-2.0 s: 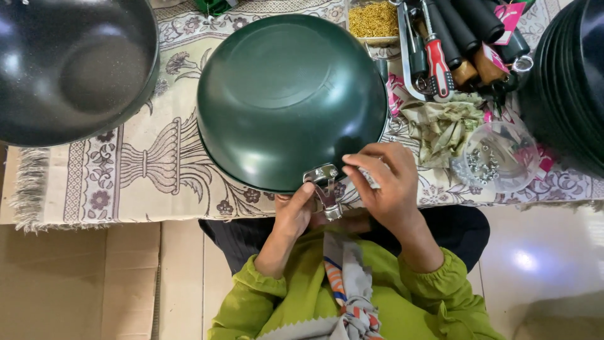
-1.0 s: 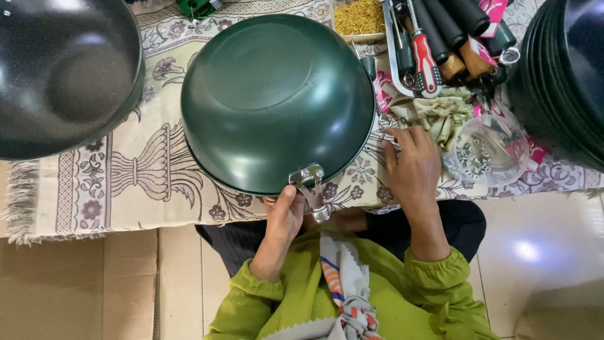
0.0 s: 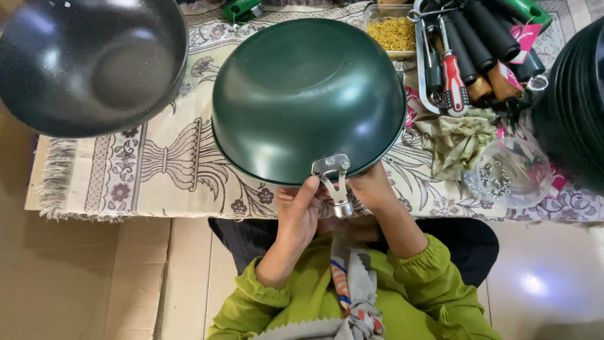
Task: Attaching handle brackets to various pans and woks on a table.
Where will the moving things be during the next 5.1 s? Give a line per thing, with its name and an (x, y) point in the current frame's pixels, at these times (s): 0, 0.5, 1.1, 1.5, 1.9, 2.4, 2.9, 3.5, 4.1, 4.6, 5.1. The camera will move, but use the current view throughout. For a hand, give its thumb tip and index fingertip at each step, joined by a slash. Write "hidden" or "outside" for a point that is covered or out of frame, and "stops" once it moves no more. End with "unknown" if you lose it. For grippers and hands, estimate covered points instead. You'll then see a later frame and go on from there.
silver metal handle bracket: (335, 181) (335, 181) (338, 181) (337, 183) (339, 184) (341, 190) (342, 192) (343, 192) (340, 186) stops
left hand: (315, 178)/(308, 160) (315, 178)/(314, 169) (319, 182)/(320, 174) (318, 181)/(319, 172) (320, 184)/(320, 175) (322, 189)/(319, 177) (325, 193)/(319, 180) (328, 191)/(323, 176) (328, 193)/(324, 181) (328, 190)/(325, 180) (324, 190)/(323, 177)
right hand: (329, 176)/(337, 145) (322, 175)/(327, 146) (362, 238)/(367, 217) (367, 248)/(373, 230) (329, 176)/(334, 155) (335, 185)/(341, 167) (392, 164)/(394, 160) (387, 171)/(393, 169) (329, 189)/(331, 187) (328, 187)/(330, 180) (329, 190)/(328, 186)

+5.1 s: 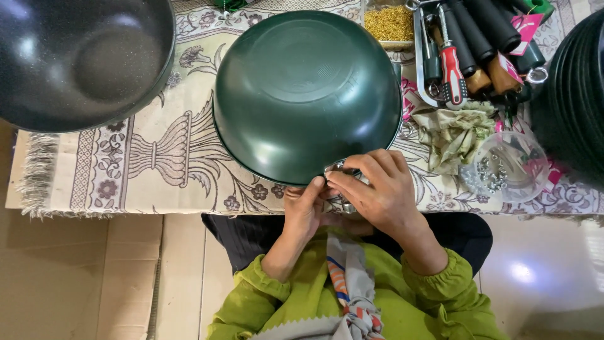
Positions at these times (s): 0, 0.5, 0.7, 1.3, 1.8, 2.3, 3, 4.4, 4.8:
silver metal handle bracket: (338, 175) (337, 172) (337, 172) (338, 175) (342, 182) stops
right hand: (328, 180)/(327, 175) (327, 177)/(327, 174) (325, 181)/(324, 176) (325, 179)/(327, 176) (324, 183)/(331, 177) (325, 180)/(330, 176) (331, 177)/(331, 177) (328, 182)/(329, 177) (344, 170)/(339, 165)

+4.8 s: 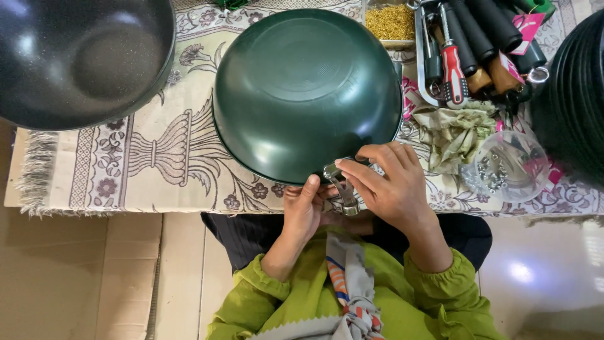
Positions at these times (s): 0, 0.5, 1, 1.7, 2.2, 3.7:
right hand: (344, 169)/(339, 164) (331, 177)/(328, 173) (323, 180)/(327, 173) (350, 173)/(349, 167) (354, 164)/(350, 166) (327, 173)/(326, 177)

